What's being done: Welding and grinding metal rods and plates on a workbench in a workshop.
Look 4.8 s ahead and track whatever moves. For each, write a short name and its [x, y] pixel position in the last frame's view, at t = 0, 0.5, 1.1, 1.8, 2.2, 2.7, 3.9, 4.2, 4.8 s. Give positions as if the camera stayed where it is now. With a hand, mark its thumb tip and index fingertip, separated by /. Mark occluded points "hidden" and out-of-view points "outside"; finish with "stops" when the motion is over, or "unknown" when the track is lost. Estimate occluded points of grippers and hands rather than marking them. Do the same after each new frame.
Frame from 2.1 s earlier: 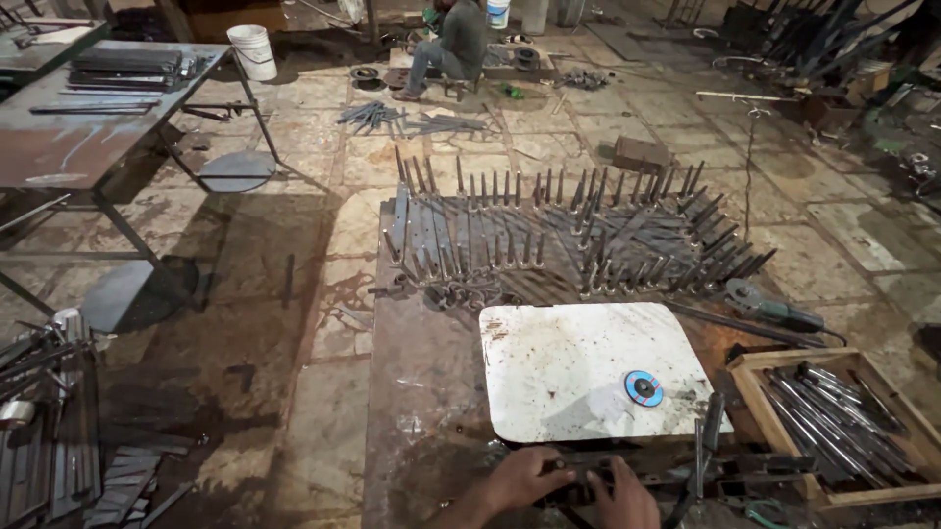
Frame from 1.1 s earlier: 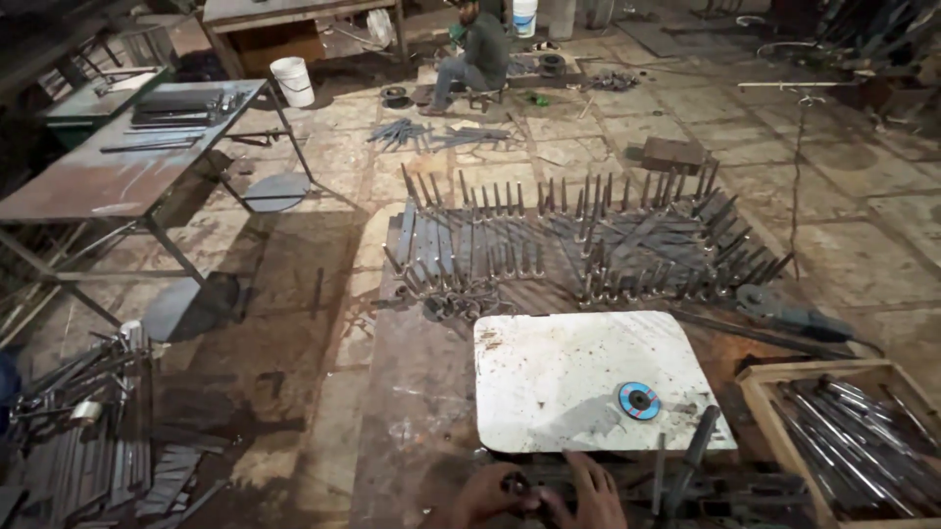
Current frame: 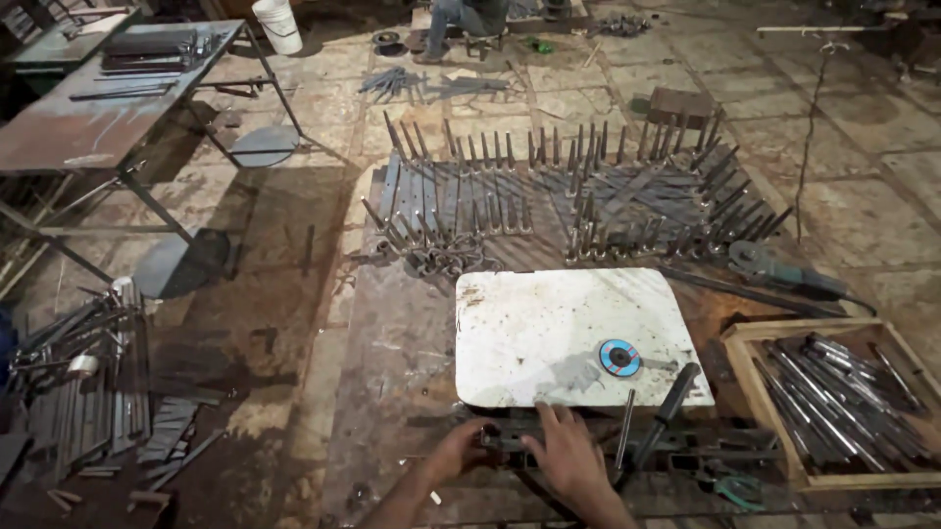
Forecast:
small dark metal piece: [490, 436] [488, 441] [515, 457] [516, 454] [522, 442] [517, 440] [500, 430] [505, 429] [496, 428]
left hand: [504, 456]/[500, 437] [496, 456]/[497, 435] [512, 465]/[517, 452] [524, 492]/[525, 463] [524, 471]/[523, 450] [523, 470]/[526, 439] [517, 448]/[500, 428] [523, 443]/[506, 427] [506, 443]/[505, 426]
right hand: [525, 442]/[540, 401] [527, 453]/[541, 433] [505, 469]/[533, 449] [523, 478]/[547, 469] [525, 458]/[546, 447] [521, 452]/[540, 434] [627, 431]/[623, 397] [604, 431]/[609, 399] [514, 441]/[503, 418]

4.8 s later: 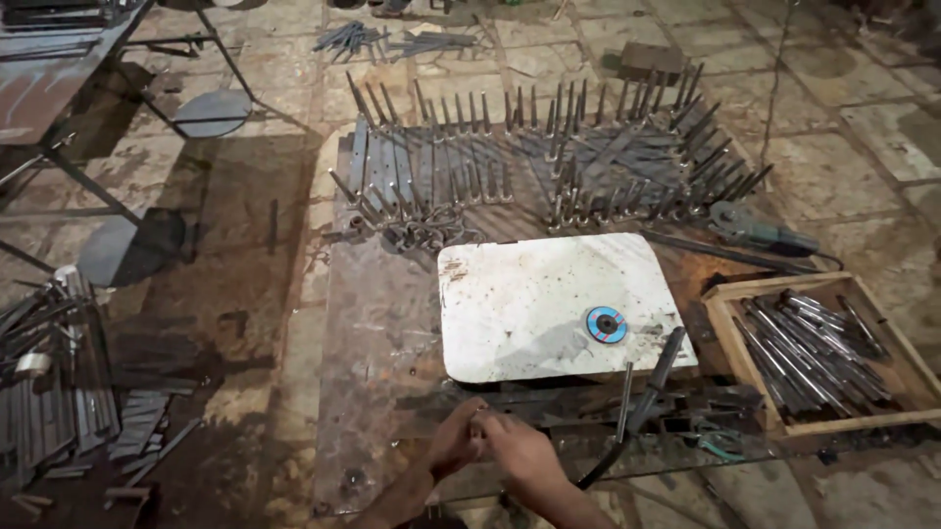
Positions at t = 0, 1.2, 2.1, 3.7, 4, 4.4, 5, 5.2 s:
small dark metal piece: [478, 426] [481, 415] [494, 417] [485, 421] [490, 425] [486, 419] [488, 409] [494, 406]
left hand: [489, 436]/[488, 420] [466, 404]/[477, 397] [500, 407]/[499, 409] [505, 422]/[489, 403] [511, 438]/[491, 413] [503, 429]/[487, 402] [509, 420]/[494, 399] [510, 417]/[492, 395]
right hand: [497, 442]/[485, 420] [632, 470]/[637, 441] [550, 465]/[561, 414] [547, 472]/[693, 372] [550, 462]/[688, 354] [565, 454]/[707, 354] unknown

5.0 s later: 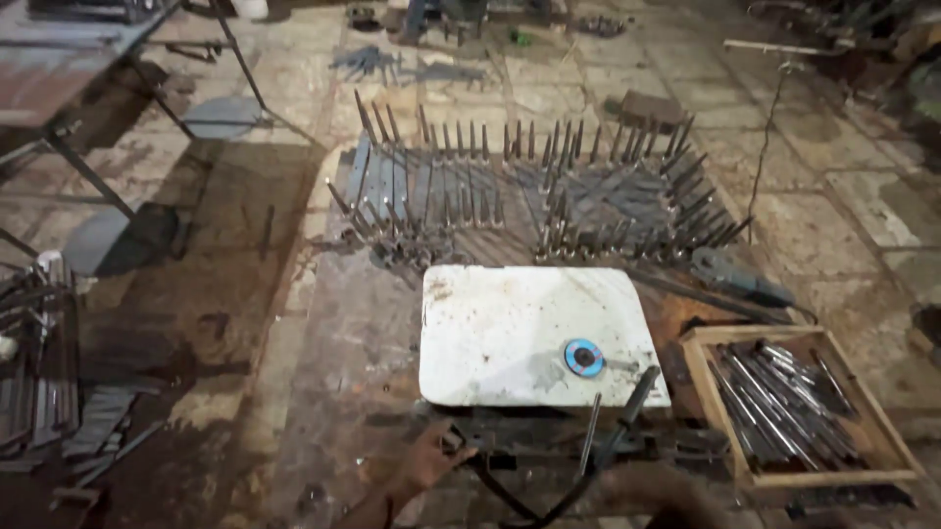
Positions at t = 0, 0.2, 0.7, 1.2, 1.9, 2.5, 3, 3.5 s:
left hand: [473, 452]/[460, 429] [474, 450]/[459, 425] [440, 463]/[431, 411] [532, 515]/[452, 417] [456, 490]/[462, 436] [478, 429]/[471, 402] unknown

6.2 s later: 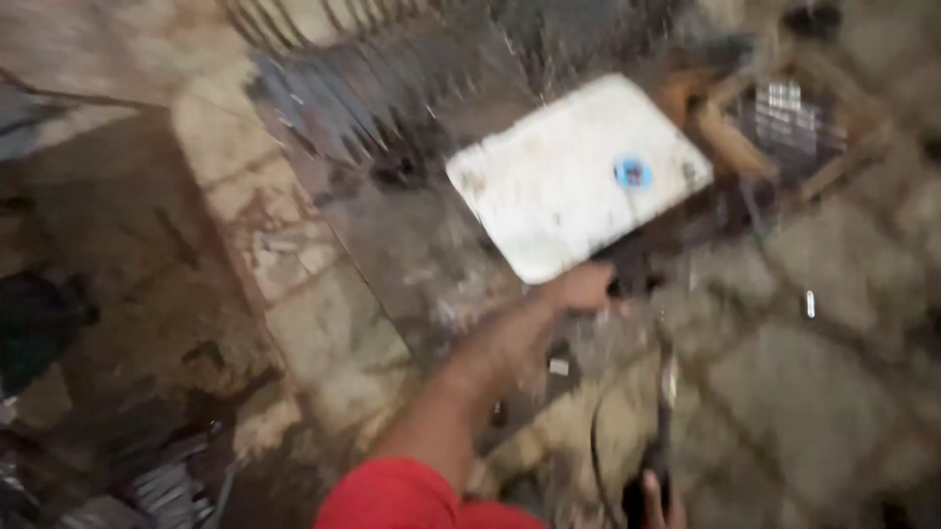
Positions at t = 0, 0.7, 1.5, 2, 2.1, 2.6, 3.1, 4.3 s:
black welding torch: [660, 448] [567, 462] [573, 454] [576, 464] [575, 443] [599, 416] [610, 437] [595, 480]
left hand: [622, 315]/[607, 297] [604, 386]/[599, 366] [603, 404]/[602, 384] [604, 411]/[602, 399] [599, 395]/[597, 378] [624, 369]/[625, 346] [642, 373]/[643, 366] [604, 459]/[579, 487]
right hand: [657, 488]/[656, 479] [552, 485]/[565, 497] [559, 464]/[557, 484] [548, 484]/[555, 475] [559, 456]/[545, 477] [570, 423]/[574, 414] [593, 454]/[607, 444] [579, 502]/[586, 492]

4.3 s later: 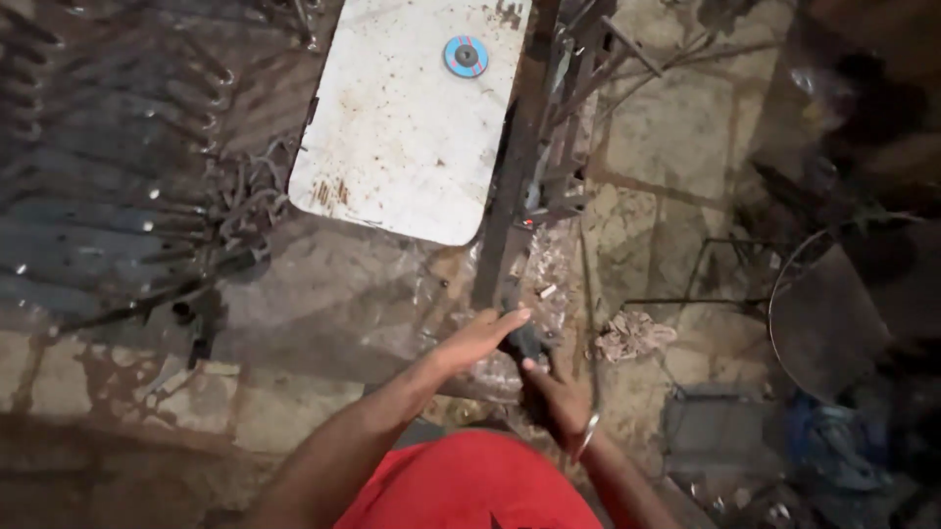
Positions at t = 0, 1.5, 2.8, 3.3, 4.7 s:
black welding torch: [525, 341] [582, 319] [580, 296] [572, 297] [545, 287]
left hand: [521, 311]/[520, 341] [592, 281]/[568, 311] [586, 262]/[577, 278] [572, 263]/[565, 284] [532, 260]/[541, 284]
right hand: [526, 365]/[527, 343] [578, 333]/[586, 322] [577, 315]/[581, 304] [574, 314]/[575, 302] [556, 309]/[556, 291]

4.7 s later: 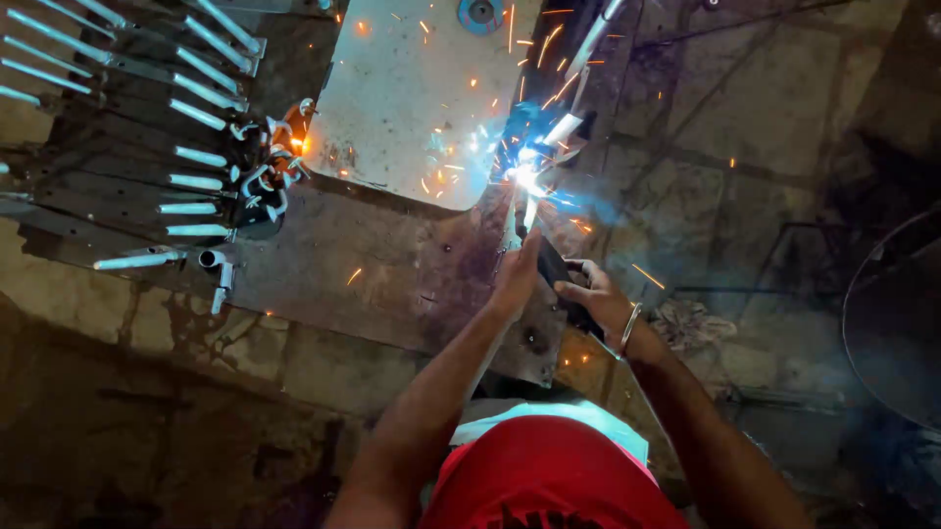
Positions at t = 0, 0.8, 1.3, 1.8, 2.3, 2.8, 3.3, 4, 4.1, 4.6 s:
black welding torch: [548, 262] [542, 270] [538, 273] [540, 274] [539, 274] [539, 276] [537, 275] [536, 274] [538, 275] [523, 317]
left hand: [533, 233]/[547, 259] [523, 242]/[540, 263] [520, 244]/[537, 269] [522, 245]/[539, 265] [520, 243]/[536, 266] [523, 244]/[534, 267] [521, 247]/[530, 259] [516, 239]/[502, 222] [517, 240]/[497, 212] [473, 317]/[490, 331]
right hand: [557, 284]/[560, 264] [551, 289]/[553, 268] [549, 293]/[552, 275] [552, 293]/[552, 275] [551, 294]/[551, 274] [550, 294]/[551, 277] [550, 293]/[550, 274] [549, 292]/[547, 275] [551, 293]/[550, 273] [544, 336]/[541, 309]

